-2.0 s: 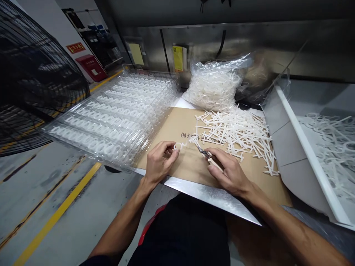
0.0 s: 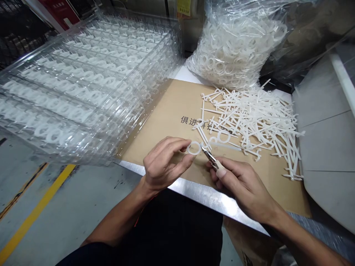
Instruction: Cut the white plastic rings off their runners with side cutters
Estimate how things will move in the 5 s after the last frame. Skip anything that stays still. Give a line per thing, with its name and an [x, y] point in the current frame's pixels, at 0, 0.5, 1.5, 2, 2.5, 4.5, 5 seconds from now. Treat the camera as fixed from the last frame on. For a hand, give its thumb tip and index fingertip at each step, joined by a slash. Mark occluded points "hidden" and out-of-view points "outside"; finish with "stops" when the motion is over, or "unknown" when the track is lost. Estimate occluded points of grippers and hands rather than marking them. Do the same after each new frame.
side cutters: [213, 160] [212, 160] [211, 157] [212, 158] [210, 158] [192, 188] [194, 194]
white plastic ring: [194, 148] [194, 147] [194, 150] [195, 150] [189, 143] hidden hidden
white plastic ring: [224, 137] [225, 137] [242, 154] stops
white plastic runner: [212, 143] [213, 143] [252, 166] [252, 166] [252, 166] [252, 166] [239, 174]
left hand: [194, 153]/[193, 144] [193, 153]/[193, 145] [197, 157]/[193, 147] [197, 156]/[193, 146] [189, 149]/[187, 140] [226, 71]/[230, 59] [236, 152]/[249, 165]
right hand: [215, 166]/[210, 177] [213, 166]/[209, 177] [214, 163]/[206, 173] [214, 163]/[211, 176] [212, 163]/[208, 174] [197, 199]/[197, 187] [200, 200]/[196, 193]

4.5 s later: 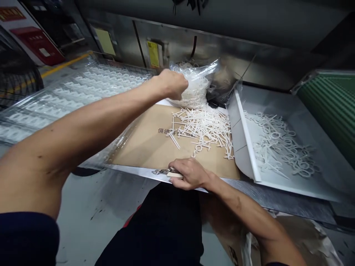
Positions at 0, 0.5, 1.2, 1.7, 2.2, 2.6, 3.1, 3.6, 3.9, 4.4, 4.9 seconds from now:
side cutters: [168, 174] [169, 176] [168, 176] [168, 175] [168, 171] [179, 158] [178, 155] stops
white plastic ring: [199, 148] [200, 149] hidden hidden [157, 155] [162, 143] [162, 144] [162, 145] stops
white plastic runner: [194, 154] [191, 156] hidden hidden [164, 154] [166, 140] [161, 136] [163, 136] [165, 136] stops
left hand: [183, 101]/[184, 94] [195, 148]/[205, 155] [191, 147]/[195, 148] [162, 142]/[164, 143] [157, 157]/[160, 151] [163, 146]/[163, 141] [165, 148]/[163, 141] [166, 150]/[163, 142] stops
right hand: [172, 179]/[172, 173] [173, 179]/[170, 175] [171, 182]/[171, 176] [172, 180]/[169, 174] [172, 176]/[170, 170] [178, 161]/[175, 158] [179, 156]/[177, 165] stops

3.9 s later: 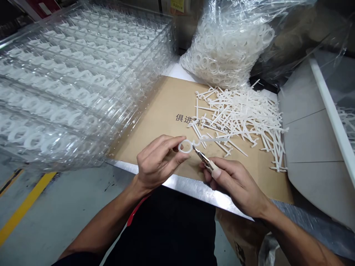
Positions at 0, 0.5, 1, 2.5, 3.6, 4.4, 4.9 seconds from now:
side cutters: [206, 160] [206, 161] [206, 161] [206, 156] [206, 156] [201, 158] [190, 164]
left hand: [190, 153]/[187, 140] [191, 154]/[188, 141] [192, 156]/[189, 141] [192, 155]/[188, 142] [192, 155]/[188, 140] outside outside
right hand: [209, 167]/[204, 177] [208, 165]/[202, 176] [209, 165]/[201, 175] [209, 160]/[202, 173] [208, 161]/[200, 171] [205, 163]/[203, 176] [194, 181]/[197, 166]

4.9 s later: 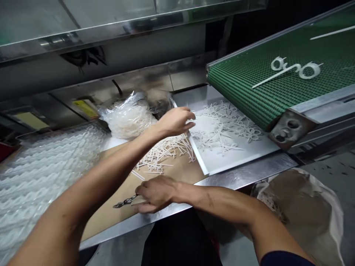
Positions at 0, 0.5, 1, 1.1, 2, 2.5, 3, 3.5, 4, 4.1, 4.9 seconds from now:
side cutters: [129, 201] [132, 199] [131, 197] [130, 197] [140, 191] [145, 182] [121, 189] [142, 167] [133, 190] [133, 191] [136, 193]
white plastic ring: hidden hidden hidden hidden [117, 190] [111, 194] [92, 199] [118, 191] [114, 193] stops
white plastic runner with ring: hidden hidden [205, 123] [204, 124] [127, 180] [120, 183] [97, 184] [126, 177] [123, 178] [123, 178] [126, 179]
left hand: [192, 124]/[193, 121] [198, 129]/[201, 127] [204, 121]/[204, 118] [203, 119]/[203, 117] [120, 195]/[120, 187] [112, 197]/[113, 191] [92, 201]/[95, 195] [118, 193]/[116, 188] [119, 196]/[111, 190] [119, 196]/[111, 190] [123, 197]/[113, 190]
right hand: [133, 211]/[141, 198] [134, 209]/[145, 197] [136, 206]/[144, 195] [136, 206]/[144, 194] [144, 197]/[141, 192] [142, 190]/[143, 180] [120, 188]/[123, 192] [140, 164]/[140, 169] [132, 191]/[140, 201] [131, 194]/[141, 204] [133, 195]/[139, 206]

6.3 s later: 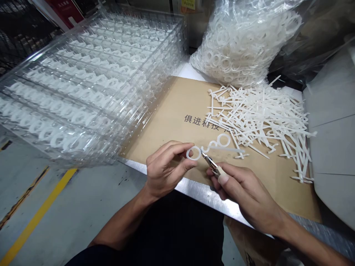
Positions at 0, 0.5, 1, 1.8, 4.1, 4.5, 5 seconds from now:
side cutters: [214, 167] [214, 160] [213, 161] [213, 163] [212, 164] [206, 177] [200, 193]
left hand: [196, 159]/[195, 146] [197, 157]/[194, 147] [194, 158]/[192, 147] [196, 160]/[193, 146] outside [213, 100]/[221, 98] [226, 122]/[229, 118]
right hand: [215, 170]/[207, 180] [215, 166]/[217, 186] [215, 165]/[219, 187] [215, 166]/[217, 186] [216, 165]/[213, 183] [209, 183]/[219, 197] [205, 204]/[216, 205]

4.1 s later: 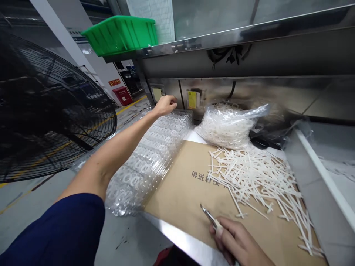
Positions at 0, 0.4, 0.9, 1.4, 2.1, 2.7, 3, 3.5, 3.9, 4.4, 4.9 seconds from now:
side cutters: [213, 220] [208, 234] [203, 250] [227, 220] [244, 196] [239, 198] [242, 197] [238, 198] [230, 204] [217, 223] [217, 223]
white plastic runner with ring: hidden hidden hidden [221, 181] [218, 211] [218, 216] [223, 217] [221, 220] [202, 198] [201, 197] [194, 190]
left hand: [176, 105]/[177, 102] [211, 161]/[217, 159] [223, 179]/[226, 174] [215, 175]/[211, 171] [209, 217]/[212, 205] [208, 215]/[208, 208] [209, 226]/[211, 204] [210, 225]/[213, 209] [196, 206]/[194, 193] [196, 205]/[192, 192] [189, 199]/[184, 187]
right hand: [214, 221]/[216, 242] [211, 240]/[221, 258] [207, 263]/outside [232, 237]/[221, 232] [227, 208]/[229, 197] [225, 214]/[227, 200] [226, 211]/[228, 200] [224, 213]/[226, 205] [235, 217]/[222, 208] [220, 235]/[212, 224] [222, 230]/[212, 230]

